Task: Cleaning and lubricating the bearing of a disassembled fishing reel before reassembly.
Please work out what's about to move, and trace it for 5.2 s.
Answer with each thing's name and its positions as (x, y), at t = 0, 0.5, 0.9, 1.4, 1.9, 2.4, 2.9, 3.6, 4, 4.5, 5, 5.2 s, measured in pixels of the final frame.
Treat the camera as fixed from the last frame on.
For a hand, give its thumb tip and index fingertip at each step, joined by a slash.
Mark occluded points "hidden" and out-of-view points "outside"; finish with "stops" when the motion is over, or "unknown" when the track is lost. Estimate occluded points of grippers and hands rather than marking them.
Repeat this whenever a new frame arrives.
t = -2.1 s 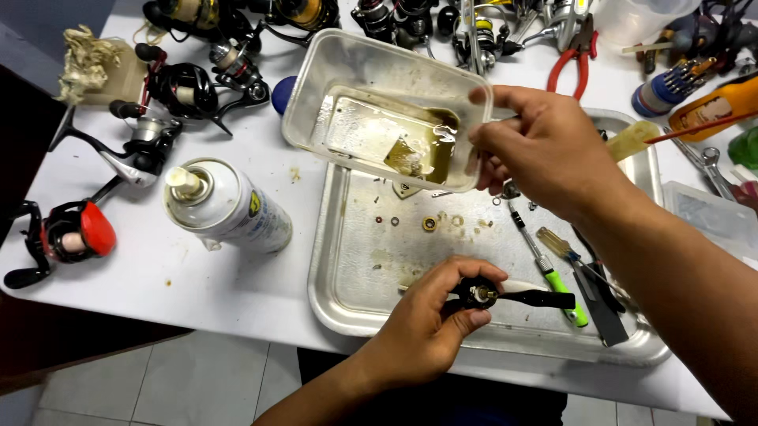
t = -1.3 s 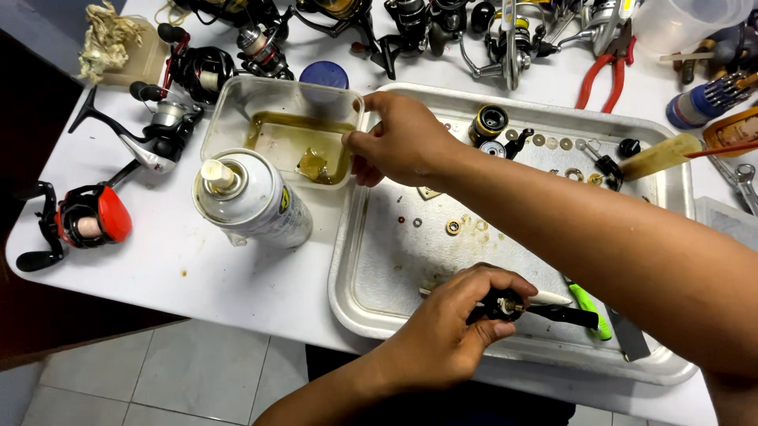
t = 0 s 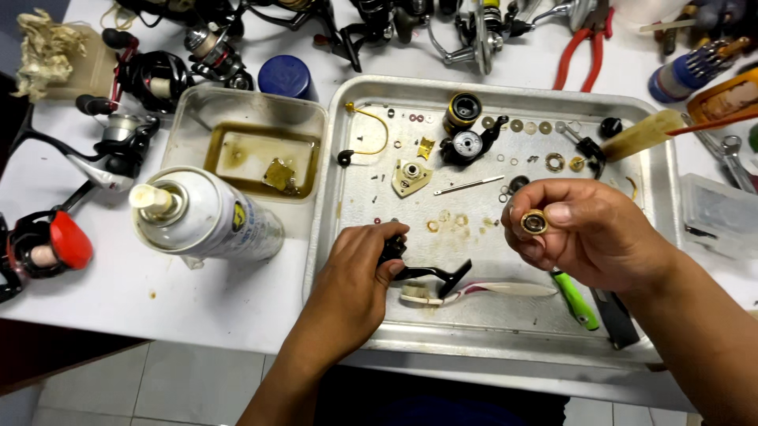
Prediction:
brass-ringed bearing: (534, 221) (568, 238) (560, 290) (551, 296) (536, 279) (533, 287) (552, 283) (568, 290) (567, 303) (562, 315) (549, 294) (553, 292)
left hand: (398, 264)/(406, 237) (414, 262)/(413, 225) (561, 308)/(562, 257) (560, 302)/(565, 271) (538, 284)/(543, 266) (519, 287)/(539, 268) (566, 285)/(566, 259) (560, 281)/(571, 268) (577, 325)/(571, 291) (564, 337)/(552, 313) (565, 308)/(550, 301) (568, 301)/(572, 304)
right hand: (548, 219)/(513, 222) (589, 237)/(548, 239) (573, 286)/(525, 275) (556, 287)/(549, 269) (564, 303)/(549, 283) (551, 316)/(536, 282) (556, 289)/(524, 282) (575, 298)/(559, 289) (572, 327)/(584, 309) (577, 341)/(568, 322) (584, 326)/(561, 296) (572, 315)/(543, 299)

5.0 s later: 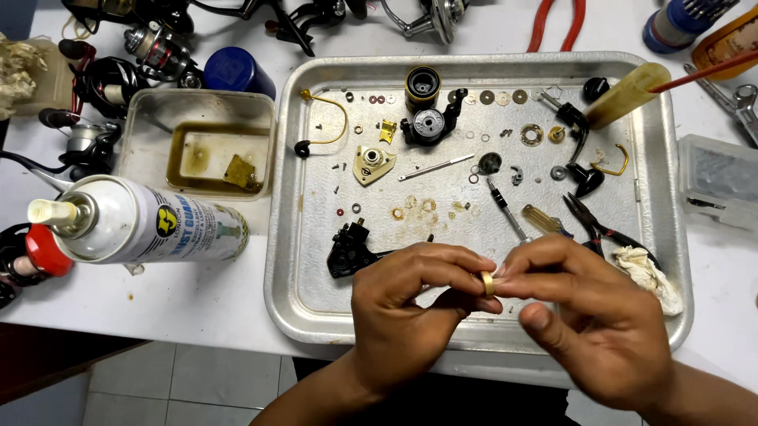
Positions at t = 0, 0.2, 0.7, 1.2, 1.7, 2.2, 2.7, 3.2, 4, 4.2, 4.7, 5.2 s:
brass-ringed bearing: (487, 284) (490, 282) (496, 279) (511, 273) (502, 256) (487, 275) (485, 273) (486, 268) (494, 278) (493, 279) (483, 284) (477, 286)
orange oil bottle with black nozzle: (727, 45) (727, 45) (727, 45) (727, 45) (727, 45) (727, 45) (727, 45) (727, 45) outside outside (730, 242) (573, 298)
left hand: (504, 299)/(483, 293) (494, 293)/(496, 297) (505, 288)/(509, 267) (519, 283)/(505, 245) (523, 274)/(504, 236) (500, 300)/(487, 262) (506, 296)/(473, 256) (497, 296)/(470, 263) (514, 306)/(484, 259) (514, 306)/(478, 256) (511, 303)/(473, 266) (505, 310)/(467, 257)
right hand: (528, 317)/(506, 285) (522, 304)/(493, 287) (510, 280)/(498, 301) (536, 275)/(501, 258) (536, 255)/(514, 262) outside (691, 73)/(739, 44) outside outside outside outside (605, 325)/(595, 263)

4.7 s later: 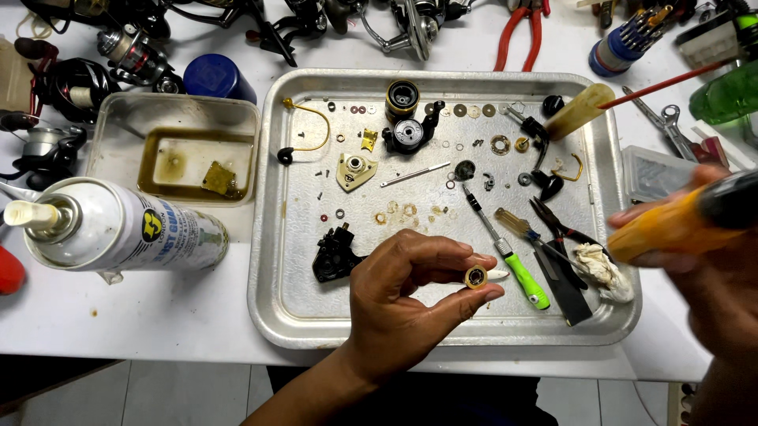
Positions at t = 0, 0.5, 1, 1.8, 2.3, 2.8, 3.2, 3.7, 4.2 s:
orange oil bottle with black nozzle: (681, 222) (561, 280) (548, 277) (544, 282) (549, 283) (546, 286) (551, 287) (557, 283) (556, 281)
left hand: (499, 293)/(466, 261) (495, 299)/(460, 252) (489, 294)/(450, 245) (490, 296)/(452, 248) (489, 298)/(451, 249) (489, 300)/(454, 254) (487, 301)/(456, 252) (485, 298)/(454, 251) (490, 303)/(452, 250)
right hand: (707, 238)/(721, 170) (576, 312)/(567, 256) (581, 301)/(558, 250) (584, 306)/(554, 256) (586, 307)/(562, 255) (587, 310)/(561, 264) (603, 311)/(565, 263) (594, 296)/(572, 264) (602, 294)/(576, 259)

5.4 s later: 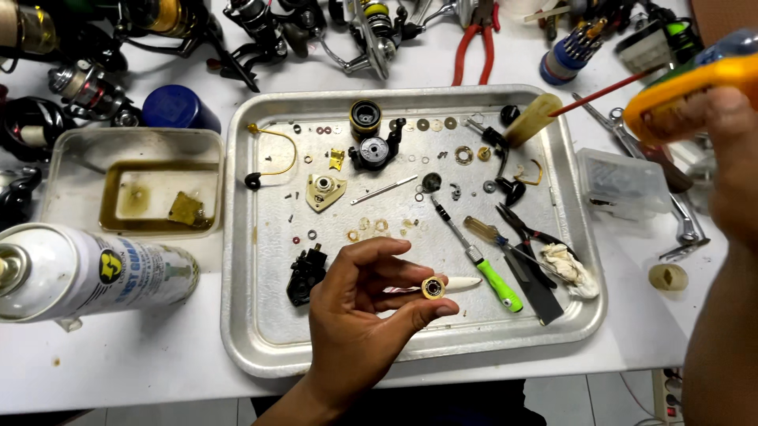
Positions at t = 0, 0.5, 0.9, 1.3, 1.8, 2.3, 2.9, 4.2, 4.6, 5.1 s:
brass-ringed bearing: (432, 288) (429, 274) (421, 264) (428, 271) (424, 270) (431, 278) (431, 283) (429, 292) (431, 296) (431, 298)
orange oil bottle with black nozzle: (693, 97) (636, 46) (610, 58) stops
thin red-handled paintbrush: (606, 91) (606, 91) (606, 91) (601, 94) (631, 90) (602, 171) (553, 306) (546, 332) (530, 339) (550, 340)
left hand: (454, 314)/(408, 250) (449, 297)/(407, 240) (438, 281)/(400, 232) (444, 287)/(405, 238) (443, 286)/(403, 240) (450, 299)/(401, 243) (450, 304)/(404, 250) (446, 323)/(399, 246) (447, 330)/(397, 244) (452, 329)/(396, 255)
right hand: (714, 101)/(696, 100) (621, 42)/(665, 30) (625, 59)/(670, 42) (561, 111)/(569, 93) (690, 87)/(664, 88) unknown

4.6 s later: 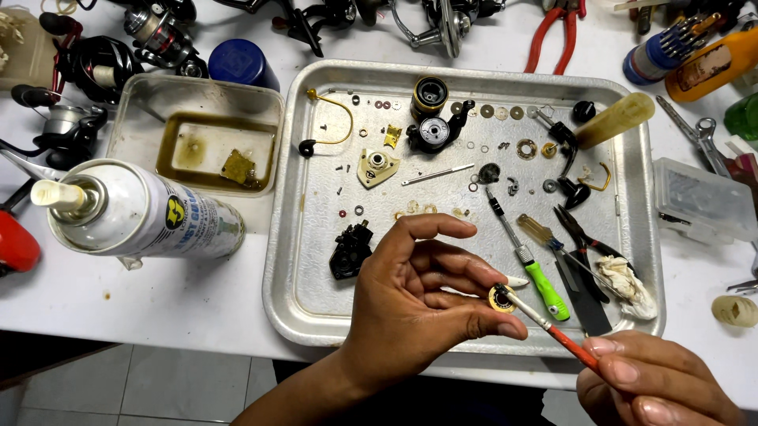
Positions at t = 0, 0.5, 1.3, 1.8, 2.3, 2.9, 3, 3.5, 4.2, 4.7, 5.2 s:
brass-ringed bearing: (502, 298) (505, 301) (507, 294) (509, 274) (533, 257) (474, 251) (450, 248) (370, 209) (345, 190) (331, 180) (338, 182)
thin red-handled paintbrush: (586, 357) (610, 362) (637, 351) (702, 187) outside (670, 217) (621, 211) (511, 188) (468, 183) (446, 170) (461, 173)
left hand: (517, 337)/(468, 238) (523, 337)/(471, 249) (522, 327)/(473, 247) (530, 297)/(499, 234) (554, 281)/(532, 218) (492, 273)/(465, 215) (467, 266)/(439, 211) (382, 224)/(361, 180) (359, 205)/(333, 160) (342, 193)/(320, 151) (353, 197)/(326, 155)
right hand: (584, 408)/(647, 397) (621, 397)/(701, 372) (649, 380)/(713, 362) (727, 178)/(717, 180) outside (680, 219)/(642, 197) (612, 222)/(579, 204) (469, 204)/(483, 186) (415, 197)/(415, 178) (394, 186)/(393, 164) (411, 187)/(410, 169)

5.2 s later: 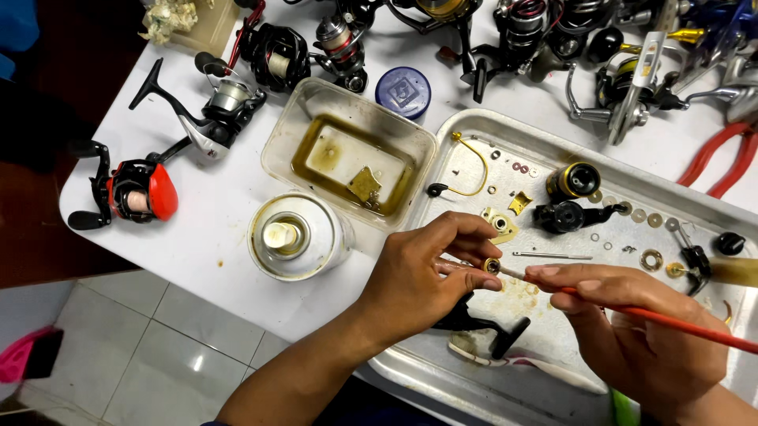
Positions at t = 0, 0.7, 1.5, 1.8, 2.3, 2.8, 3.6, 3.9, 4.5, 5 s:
brass-ringed bearing: (491, 265) (677, 310) (710, 308) outside (728, 412) (693, 401) (688, 401) (680, 397) (687, 409) (694, 412)
thin red-handled paintbrush: (628, 310) outside outside outside outside outside outside outside outside outside
left hand: (498, 282)/(491, 238) (684, 337)/(683, 296) (728, 343)/(721, 287) outside/(748, 339) outside/(717, 399) outside/(695, 391) outside/(691, 391) (693, 412)/(686, 385) outside/(690, 394) outside/(695, 404)
right hand: (570, 304)/(585, 296) outside outside outside outside outside outside outside outside outside

